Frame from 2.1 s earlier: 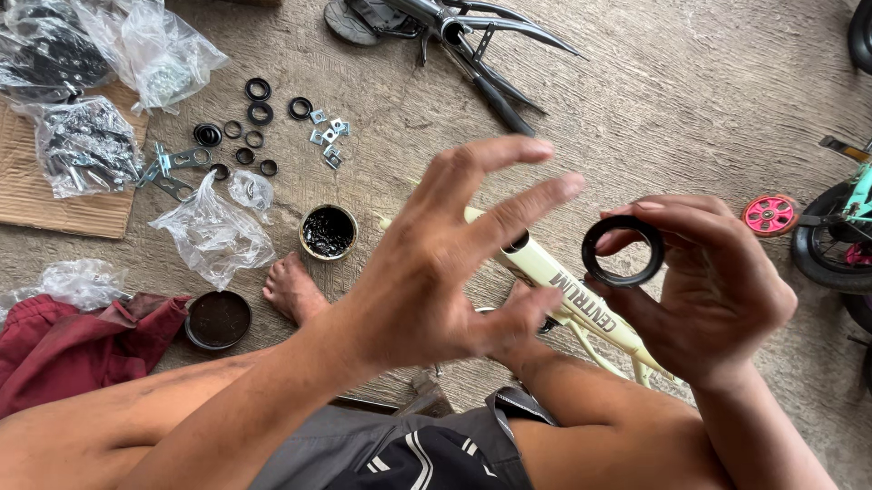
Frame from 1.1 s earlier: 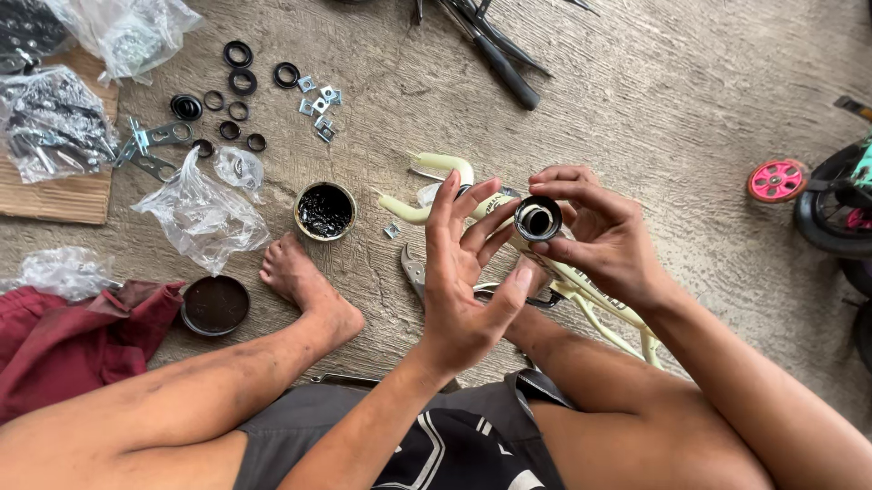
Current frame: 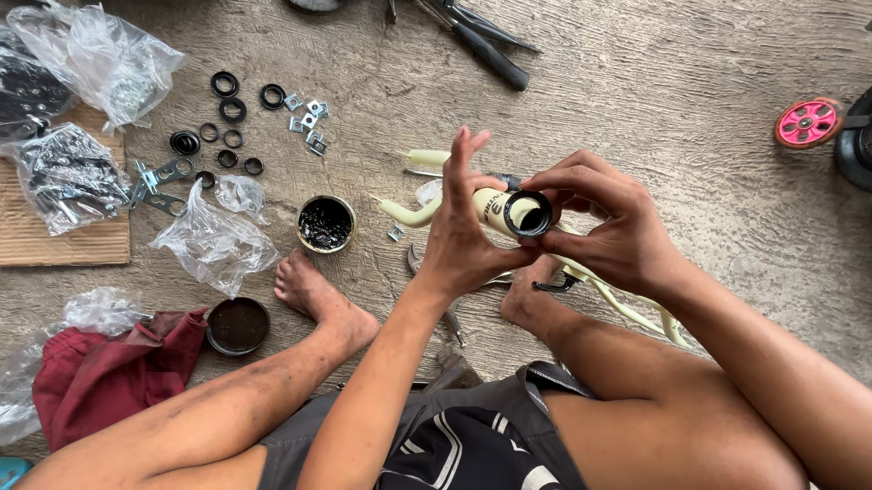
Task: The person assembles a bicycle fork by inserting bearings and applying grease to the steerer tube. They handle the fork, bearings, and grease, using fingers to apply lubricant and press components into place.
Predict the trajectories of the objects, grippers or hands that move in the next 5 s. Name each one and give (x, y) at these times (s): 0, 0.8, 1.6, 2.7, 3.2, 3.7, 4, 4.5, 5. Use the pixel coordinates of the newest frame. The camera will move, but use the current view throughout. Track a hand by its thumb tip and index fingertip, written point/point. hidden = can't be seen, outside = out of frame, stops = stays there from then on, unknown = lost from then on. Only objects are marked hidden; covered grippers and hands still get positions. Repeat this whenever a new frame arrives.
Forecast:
cream bicycle frame: (572, 265) (517, 253) (519, 263) (501, 251) (527, 263) (524, 260) stops
cream bicycle fork: (429, 191) (365, 196) (361, 199) (341, 190) (385, 184) (388, 185) (386, 182) (377, 188) (384, 196)
black headset cup: (527, 214) (464, 212) (458, 214) (445, 213) (469, 222) (470, 233) (477, 232) stops
left hand: (551, 252)/(456, 135) (496, 238)/(391, 130) (491, 242)/(389, 132) (441, 236)/(356, 156) (373, 189)/(333, 163) (393, 197)/(354, 167) (397, 197)/(352, 160) (406, 192)/(352, 162) (409, 194)/(367, 154)
right hand: (533, 240)/(524, 188) (475, 239)/(471, 177) (461, 249)/(453, 188) (450, 241)/(434, 190) (476, 247)/(460, 200) (468, 255)/(458, 207) (473, 253)/(465, 208) (480, 256)/(476, 210) (480, 262)/(472, 219)

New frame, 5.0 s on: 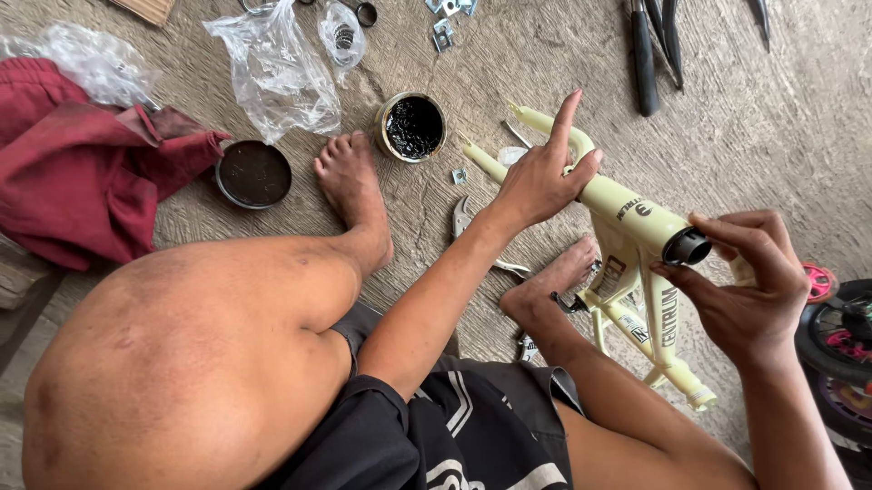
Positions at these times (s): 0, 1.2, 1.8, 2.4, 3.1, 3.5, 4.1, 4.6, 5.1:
cream bicycle frame: (640, 272) (663, 287) (669, 282) (667, 282) (664, 282) (658, 283) (653, 278) (656, 281) (661, 264)
cream bicycle fork: (570, 143) (593, 158) (598, 174) (606, 180) (602, 175) (592, 180) (587, 174) (589, 175) (603, 170)
black headset cup: (684, 246) (692, 258) (704, 246) (704, 250) (699, 251) stops
empty clear plastic bag: (277, 75) (277, 75) (277, 75) (277, 75) (278, 76) (173, 9) outside stops
red cloth: (93, 170) (93, 170) (93, 170) (93, 170) (93, 170) (93, 170) (99, 165) (136, 166) (136, 166)
small bag of bearings: (342, 37) (342, 37) (342, 37) (342, 37) (342, 37) (342, 37) (342, 37) (342, 37) (360, 57)
left hand: (598, 157)/(572, 88) (617, 168)/(586, 103) (501, 158)/(486, 119) (441, 137)/(478, 144) (301, 124)/(271, 106) (214, 81)/(117, 14) (153, 127)/(131, 123) (334, 51)/(335, 33) (365, 63)/(360, 43)
right hand: (659, 267)/(696, 228) (634, 273)/(702, 202) (640, 252)/(686, 200) (640, 254)/(691, 199) (635, 254)/(682, 202) (636, 258)/(682, 206) (632, 256)/(677, 204) (632, 252)/(675, 203) (640, 248)/(681, 201)

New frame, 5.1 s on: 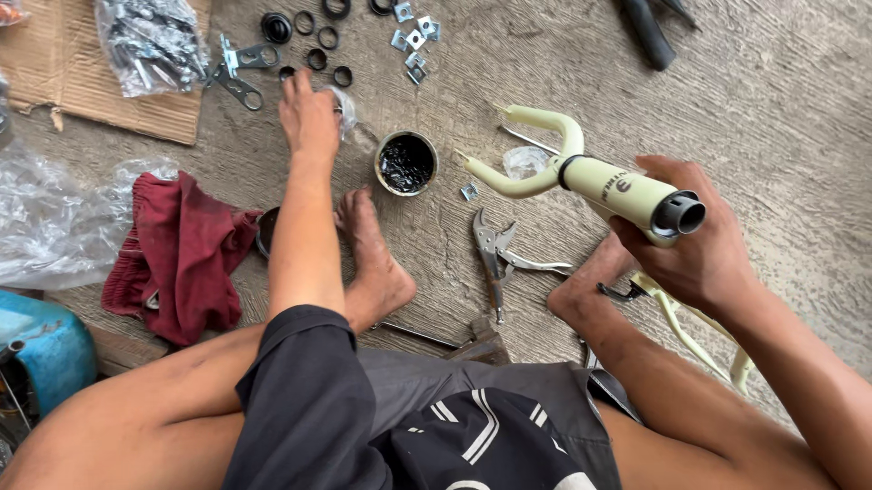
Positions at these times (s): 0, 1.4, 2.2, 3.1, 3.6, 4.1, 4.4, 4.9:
cream bicycle frame: (640, 238) (661, 251) (678, 245) (662, 230) (677, 210) (640, 164) (684, 252) (680, 223)
cream bicycle fork: (552, 157) (579, 174) (620, 147) (600, 136) (540, 138) (577, 126) (553, 123) (638, 163)
black headset cup: (674, 214) (670, 221) (671, 220) (673, 217) (683, 174) (666, 160) (665, 174) (668, 200)
metal ball bearing ring: hidden (520, 91) (733, 230) (721, 220) (706, 176) (578, 144) (700, 206) (762, 220)
small bag of bearings: (341, 112) hidden (357, 134) stops
left hand: (343, 117)/(333, 102) (494, 106)/(507, 96) (721, 263)/(755, 181) (701, 217)/(716, 194) (704, 175)/(736, 146) (582, 177)/(605, 118) (682, 221)/(743, 157) (756, 269)/(808, 196)
right hand: (613, 225)/(645, 166) (629, 239)/(659, 178) (642, 244)/(672, 176) (643, 227)/(662, 177) (630, 198)/(648, 167) (618, 185)/(638, 140) (632, 201)/(650, 157) (651, 236)/(689, 172)

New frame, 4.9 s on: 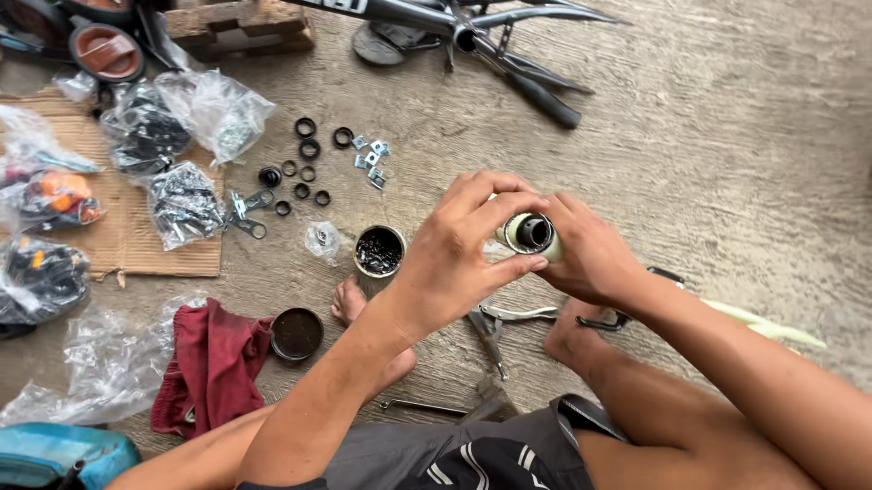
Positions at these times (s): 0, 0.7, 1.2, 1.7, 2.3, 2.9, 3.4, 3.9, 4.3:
cream bicycle frame: (548, 249) (555, 255) (552, 257) (551, 256) (552, 259) (552, 260) (546, 265) (554, 281) (530, 269)
cream bicycle fork: (497, 211) (476, 189) (478, 190) (477, 191) (476, 193) (476, 198) (465, 236) (452, 231) (441, 217)
metal ball bearing ring: (525, 231) (542, 235) (538, 238) (537, 237) (536, 242) (536, 245) (543, 242) (550, 233) (543, 226)
red cloth: (215, 365) (215, 365) (215, 365) (215, 365) (215, 365) (215, 365) (215, 365) (215, 365) (196, 379)
left hand: (542, 268)/(541, 208) (551, 266)/(556, 214) (548, 275)/(559, 211) (530, 258)/(539, 216) (532, 262)/(539, 226) (537, 267)/(544, 224) (435, 275)/(420, 254) (52, 249)/(24, 232) (237, 360)/(225, 358)
right hand: (529, 265)/(539, 208) (536, 266)/(540, 217) (534, 272)/(539, 218) (528, 265)/(532, 215) (530, 267)/(538, 227) (531, 269)/(537, 228) (517, 276)/(522, 224) (510, 268)/(518, 217) (503, 255)/(511, 206)

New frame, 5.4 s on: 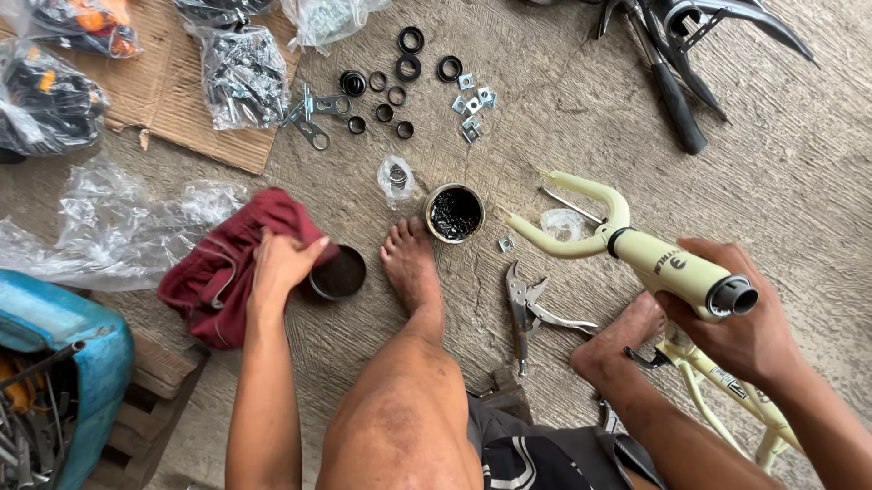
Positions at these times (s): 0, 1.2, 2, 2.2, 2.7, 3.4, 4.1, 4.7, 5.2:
cream bicycle frame: (688, 313) (686, 282) (712, 330) (708, 335) (706, 330) (694, 331) stops
cream bicycle fork: (599, 225) (599, 207) (626, 291) (663, 277) hidden hidden hidden hidden hidden
black headset cup: (729, 297) (738, 289) (703, 306) (699, 313) hidden hidden hidden hidden hidden
metal ball bearing ring: (730, 297) (739, 289) (703, 306) hidden hidden hidden hidden hidden hidden
black threaded ring: (407, 67) hidden outside (801, 328) (739, 321) (725, 322) (725, 330) stops
red cloth: (238, 265) (415, 308) stops
left hand: (321, 238)/(298, 238) (445, 81)/(430, 52) outside (826, 408)/outside (748, 376)/(847, 341) (723, 375)/(829, 344) (727, 373)/(844, 357) (719, 371)/(846, 351) (710, 374)/(851, 356)
right hand: (661, 300)/(683, 249) (663, 274)/(683, 233) (677, 320)/(706, 285) (675, 336)/(703, 289) (678, 326)/(692, 284) (665, 334)/(687, 288) (664, 335)/(685, 291) (662, 335)/(684, 306) (661, 336)/(682, 303)

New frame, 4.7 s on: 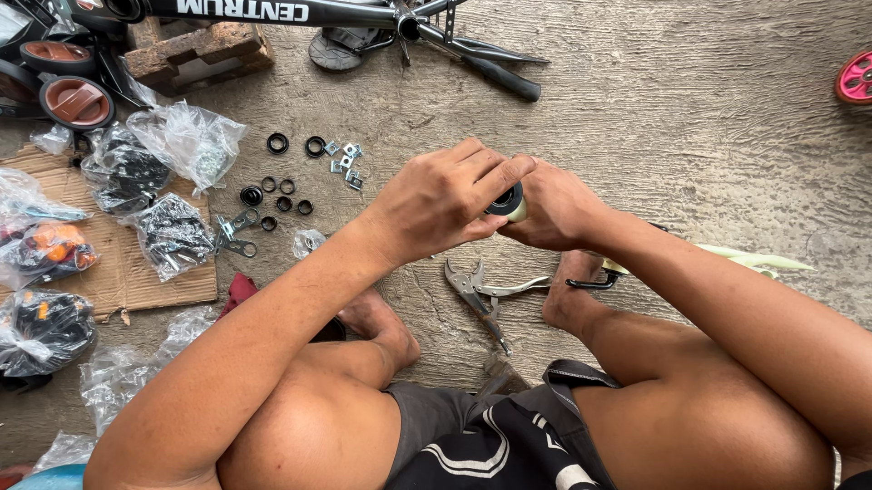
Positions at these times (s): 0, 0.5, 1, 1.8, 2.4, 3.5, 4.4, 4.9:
left hand: (499, 223)/(527, 155) (495, 230)/(529, 157) (513, 230)/(520, 151) (507, 230)/(540, 160) (511, 237)/(530, 154) (504, 233)/(537, 157) (480, 229)/(525, 126) (502, 229)/(442, 155)
right hand: (487, 228)/(503, 199) (491, 228)/(504, 198) (493, 230)/(506, 191) (502, 230)/(509, 201) (494, 236)/(504, 197) (497, 237)/(513, 213) (495, 232)/(499, 183) (498, 235)/(498, 182)

